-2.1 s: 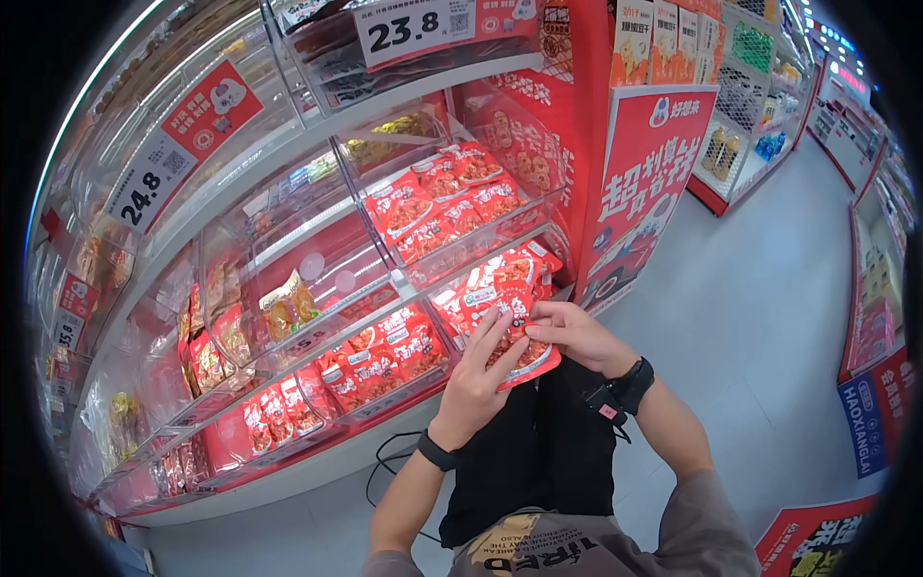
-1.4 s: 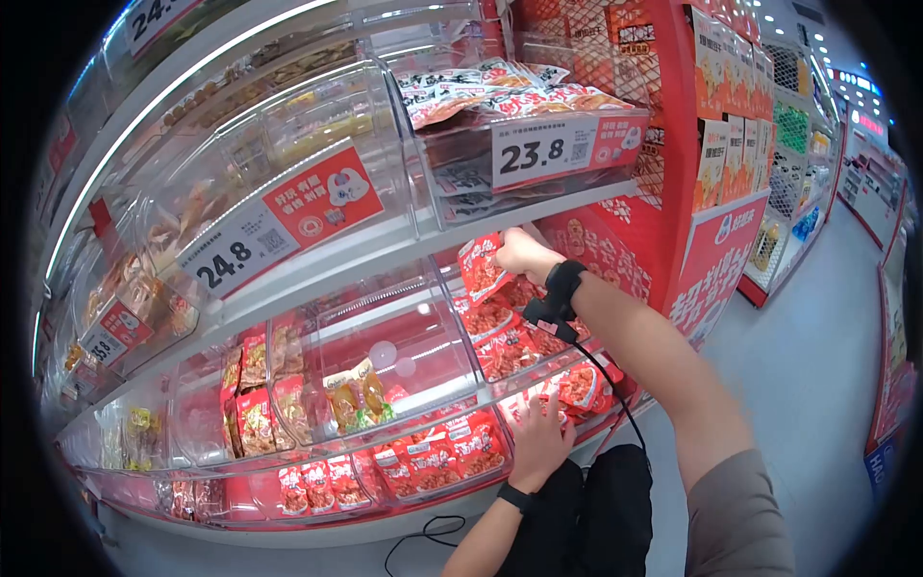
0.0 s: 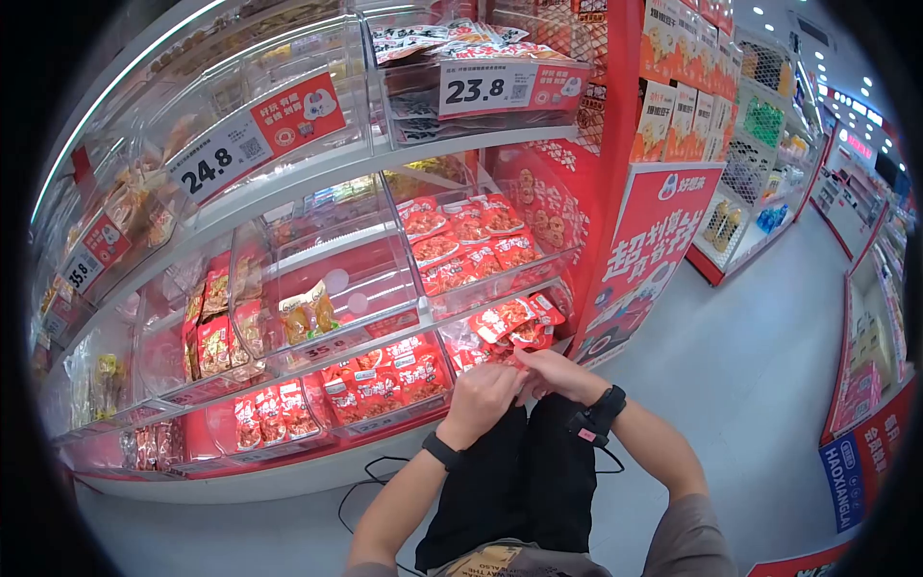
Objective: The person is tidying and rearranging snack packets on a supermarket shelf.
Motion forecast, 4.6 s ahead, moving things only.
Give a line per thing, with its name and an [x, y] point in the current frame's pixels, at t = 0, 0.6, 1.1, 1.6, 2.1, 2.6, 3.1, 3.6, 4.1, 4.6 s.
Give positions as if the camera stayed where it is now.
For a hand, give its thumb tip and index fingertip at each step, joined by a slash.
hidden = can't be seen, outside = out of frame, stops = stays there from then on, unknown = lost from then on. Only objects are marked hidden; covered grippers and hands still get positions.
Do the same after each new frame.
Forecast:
red snack packet: [528, 340] [575, 338] [502, 215] [459, 199] stops
red snack packet: hidden hidden hidden hidden hidden [524, 317] [554, 358] [505, 206] [491, 188] [458, 203]
left hand: [521, 379]/[514, 375] [506, 359]/[504, 332] [508, 353]/[504, 344] [508, 352]/[499, 339] [508, 350]/[498, 334] [512, 356]/[517, 329] [516, 398]/[537, 380] [521, 352]/[516, 327] [523, 350]/[513, 323] [522, 348]/[524, 324]
right hand: [516, 351]/[510, 379] [605, 339]/[585, 328] [513, 211]/[510, 208] [463, 193]/[466, 199] [469, 205]/[472, 199] [569, 315]/[568, 327] [577, 344]/[572, 339] [533, 207]/[525, 200] [504, 183]/[517, 170] [459, 209]/[473, 204]

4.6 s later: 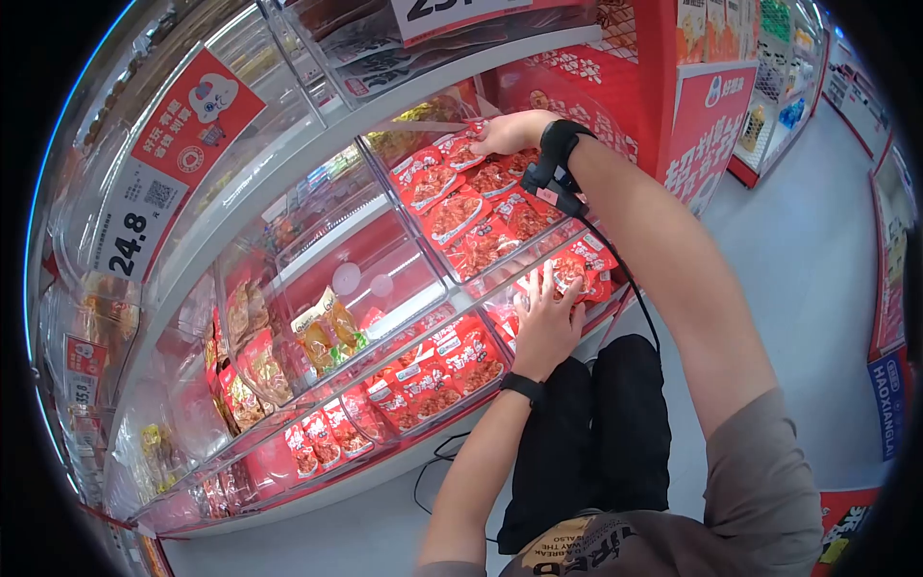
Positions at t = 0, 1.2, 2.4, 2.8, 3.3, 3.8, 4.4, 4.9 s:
red snack packet: [464, 147] [503, 132] stops
red snack packet: hidden [571, 276] [471, 221] [472, 230] stops
red snack packet: hidden hidden hidden hidden [569, 271] [565, 272] [577, 282] [634, 174]
left hand: [579, 307]/[576, 277] [571, 308]/[544, 272] [566, 311]/[559, 292] [566, 310]/[559, 298] [559, 308]/[543, 277] [566, 310]/[539, 274] [591, 314]/[538, 267] [593, 314]/[570, 281]
right hand: [468, 156]/[484, 145] [577, 284]/[573, 274] [490, 199]/[488, 180] [484, 214]/[464, 184] [605, 264]/[603, 250] [573, 267]/[583, 258] [588, 284]/[588, 271] [667, 187]/[668, 161]

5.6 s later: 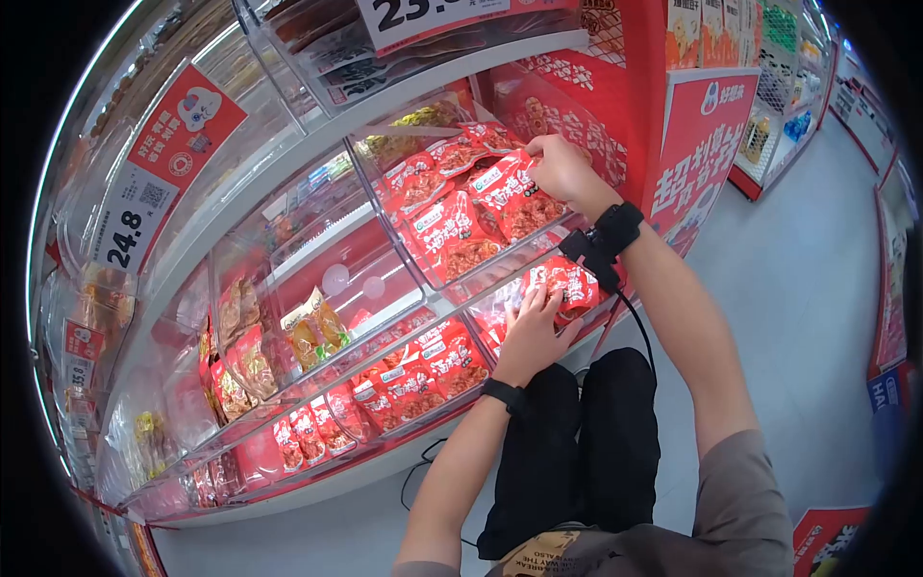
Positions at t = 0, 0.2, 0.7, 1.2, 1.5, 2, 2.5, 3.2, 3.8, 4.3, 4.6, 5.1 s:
red snack packet: [515, 195] [508, 199] [500, 212] stops
red snack packet: hidden hidden [555, 293] [556, 286] [566, 293] [583, 286] [532, 140] [530, 182] [536, 195] stops
red snack packet: hidden hidden hidden hidden hidden hidden [562, 282] [562, 282] [552, 285] [557, 280] [575, 283] [592, 219]
left hand: [578, 324]/[559, 291] [577, 324]/[559, 292] [576, 325]/[557, 296] [573, 326]/[552, 297] [571, 321]/[528, 269] [554, 314]/[537, 314] [556, 315]/[546, 317] [551, 312]/[543, 316] [544, 317]/[530, 291] [543, 315]/[513, 277] [539, 317]/[515, 281] [542, 318]/[518, 283]
right hand: [535, 174]/[527, 157] [529, 184]/[523, 170] [570, 264]/[561, 250] [576, 289]/[573, 274] [596, 300]/[584, 291] [589, 305]/[588, 296] [579, 149]/[577, 127] [537, 157]/[542, 146] [559, 292]/[561, 271] [558, 290]/[570, 256] [577, 275]/[574, 276] [611, 204]/[594, 174]

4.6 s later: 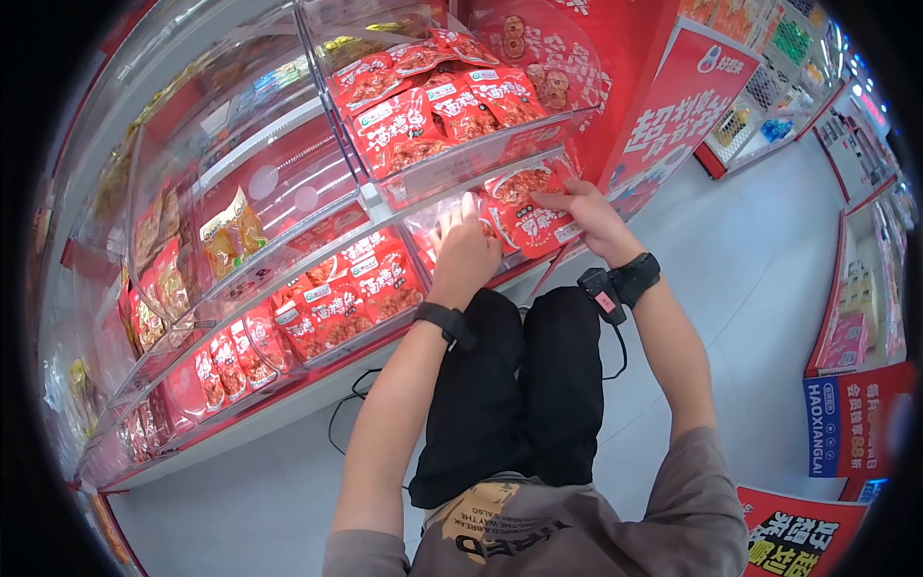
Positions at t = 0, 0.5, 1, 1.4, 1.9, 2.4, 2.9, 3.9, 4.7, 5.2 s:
red snack packet: [531, 206] [570, 130] [456, 62] [373, 74] [374, 71] [370, 77] [393, 29] [362, 72] [362, 72] hidden
red snack packet: hidden hidden hidden hidden hidden hidden hidden [522, 208] [510, 83] [373, 71]
left hand: [486, 240]/[463, 198] [489, 241]/[467, 200] [492, 244]/[471, 203] [493, 243]/[473, 201] [495, 243]/[478, 204] [493, 244]/[479, 216] [493, 244]/[480, 215] [518, 251]/[507, 237] [512, 251]/[506, 240] [510, 252]/[503, 247]
right hand: [536, 196]/[532, 198] [601, 110]/[580, 84] [473, 50]/[468, 47] [395, 62]/[413, 62] [422, 56]/[416, 46] [395, 79]/[407, 82] [448, 5]/[437, 5] [544, 219]/[535, 188] [550, 79]/[532, 81] [387, 67]/[401, 67]

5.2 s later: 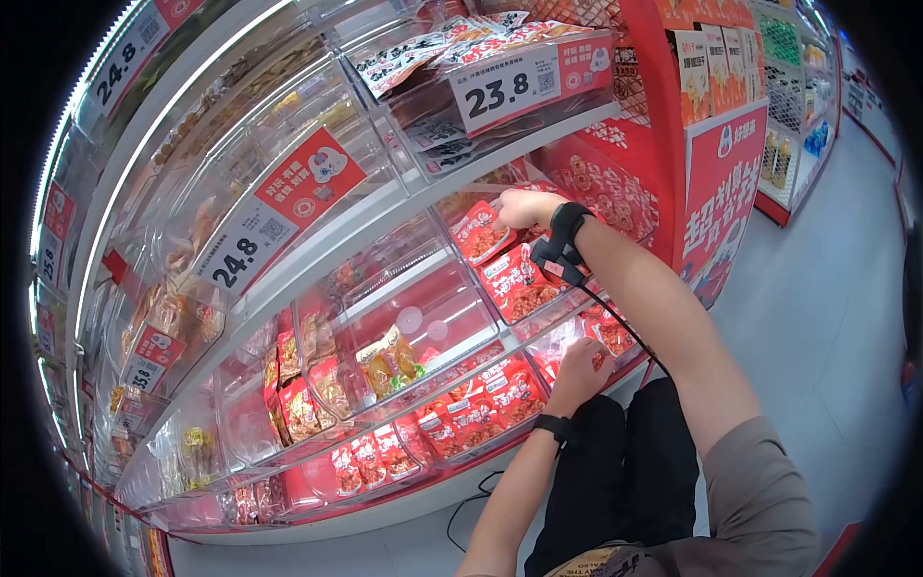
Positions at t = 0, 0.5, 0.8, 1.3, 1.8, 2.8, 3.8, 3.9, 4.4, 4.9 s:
red snack packet: hidden hidden [605, 326] [605, 321] [621, 342] [633, 334] [581, 217] [555, 218] [516, 200] [518, 216]
left hand: [609, 360]/[604, 356] [599, 355]/[579, 332] [599, 355]/[579, 333] [597, 354]/[581, 337] [607, 356]/[601, 331] [607, 357]/[594, 344] [604, 356]/[594, 362] stops
right hand: [493, 227]/[502, 223] [621, 351]/[607, 348] [613, 345]/[605, 303] [618, 321]/[613, 315] [638, 343]/[626, 331] [654, 321]/[649, 321] [597, 208]/[603, 190] [574, 199]/[575, 197] [512, 190]/[510, 175] [521, 179]/[519, 170]

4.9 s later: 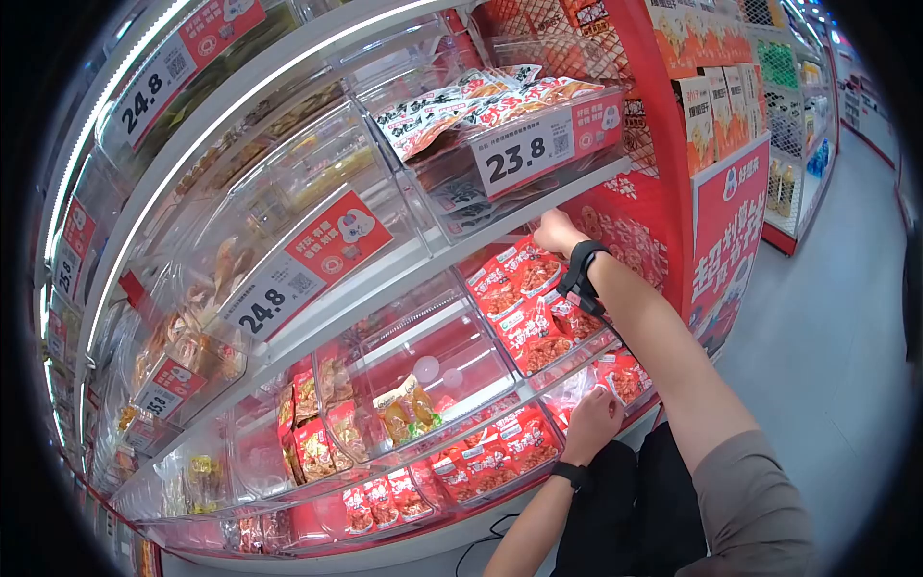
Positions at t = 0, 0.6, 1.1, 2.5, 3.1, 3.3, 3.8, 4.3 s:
red snack packet: hidden hidden [612, 374] [653, 374] [644, 379] [641, 381] [613, 296] [559, 240]
left hand: [618, 403]/[610, 408] [607, 401]/[598, 389] [607, 401]/[587, 381] [629, 398]/[599, 366] [625, 402]/[611, 406] stops
right hand: [536, 232]/[533, 223] [636, 333]/[627, 327] [626, 385]/[622, 373] [672, 366]/[673, 360] [651, 388]/[647, 369] [652, 392]/[649, 380] [651, 296]/[642, 298] [582, 243]/[580, 242]

